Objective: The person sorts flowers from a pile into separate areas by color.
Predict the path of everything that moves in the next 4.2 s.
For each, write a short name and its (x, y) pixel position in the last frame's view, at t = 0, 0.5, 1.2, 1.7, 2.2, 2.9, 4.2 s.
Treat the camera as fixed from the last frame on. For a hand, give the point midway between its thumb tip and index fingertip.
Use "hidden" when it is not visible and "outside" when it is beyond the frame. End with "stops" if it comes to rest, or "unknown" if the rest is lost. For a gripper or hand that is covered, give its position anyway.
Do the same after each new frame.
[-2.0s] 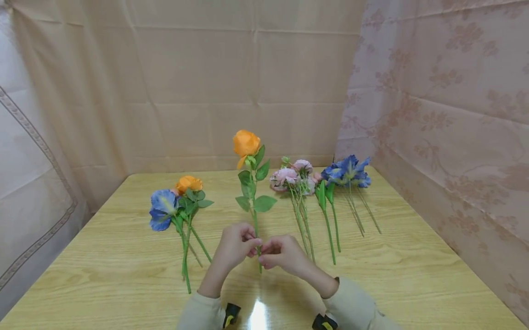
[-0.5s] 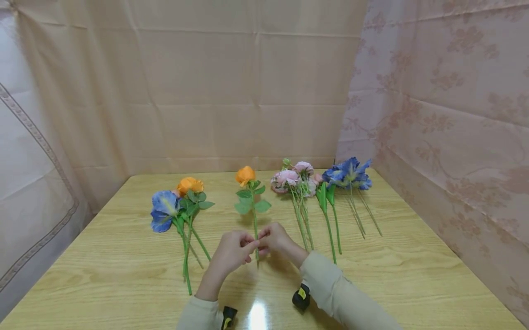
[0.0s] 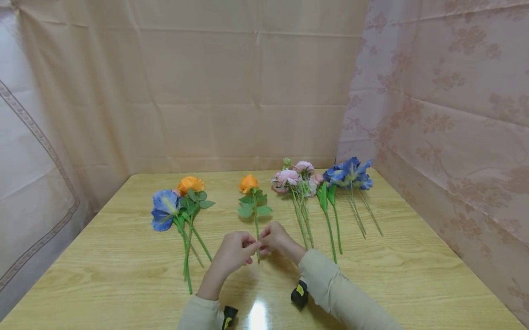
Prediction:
blue iris: (165, 210) (165, 210) (165, 210) (165, 210) (165, 210) (165, 210) (188, 179)
left hand: (260, 245) (260, 246) (251, 244) (188, 238) (184, 242) (181, 240) (199, 221)

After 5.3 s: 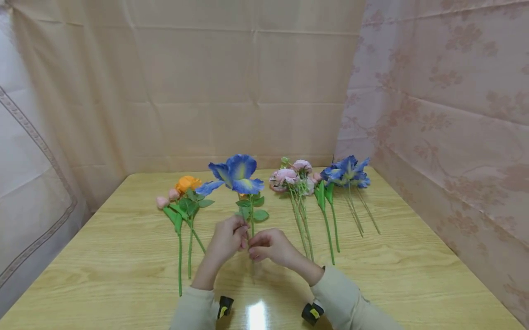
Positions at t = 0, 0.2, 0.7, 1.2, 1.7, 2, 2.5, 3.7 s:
blue iris: (240, 180) (240, 181) (315, 146) (366, 132) (354, 160) (352, 168) (354, 168) (331, 171)
left hand: (249, 229) (253, 228) (254, 234) (256, 239) (257, 241) (258, 242) (259, 244) (248, 238)
right hand: (250, 248) (254, 246) (317, 208) (368, 191) (370, 202) (368, 207) (369, 211) (330, 203)

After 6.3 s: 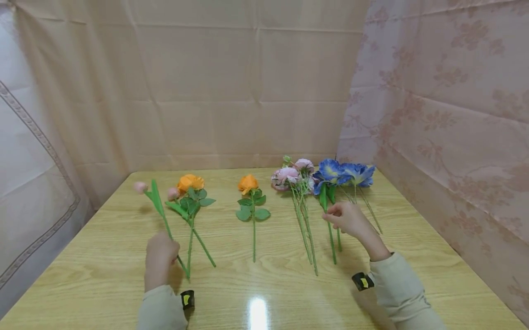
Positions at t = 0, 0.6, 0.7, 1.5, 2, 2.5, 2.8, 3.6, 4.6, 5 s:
pink tulip: (161, 211) (194, 181) (202, 182) (251, 184) (258, 185) (259, 187) (292, 190) (324, 197) (324, 202) (325, 204)
left hand: (173, 250) (205, 228) (213, 229) (262, 241) (270, 239) (273, 240) (272, 241) (270, 245) (271, 253) (271, 254)
right hand: (324, 214) (314, 221) (309, 223) (271, 253) (271, 254) (278, 249) (300, 233) (341, 226) (346, 231) (345, 232)

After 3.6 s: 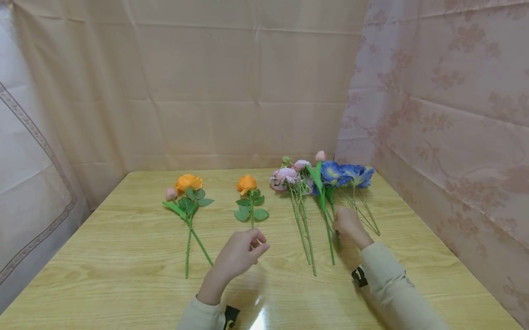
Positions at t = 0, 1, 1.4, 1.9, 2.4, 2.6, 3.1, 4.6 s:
left hand: (269, 245) (270, 253) (270, 254) (267, 254) (225, 234) (203, 233) (185, 245) unknown
right hand: (339, 226) (344, 231) (343, 232) (333, 228) (320, 233) (318, 235) (318, 236) (316, 238)

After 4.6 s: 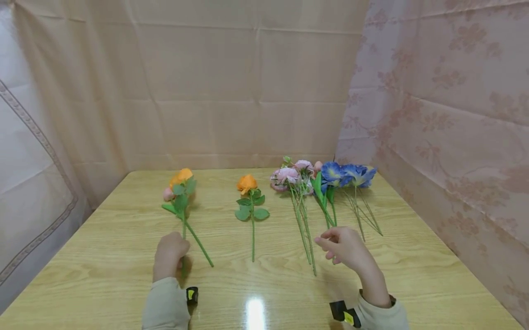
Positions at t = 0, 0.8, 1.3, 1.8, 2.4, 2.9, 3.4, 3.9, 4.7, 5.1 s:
orange rose: hidden (212, 161) (246, 165) (252, 168) (266, 175) (257, 192) (258, 199) stops
right hand: (317, 238) (298, 239) (265, 249) (260, 254) (264, 240) (263, 244) (264, 247) (267, 247) (266, 253) (267, 255)

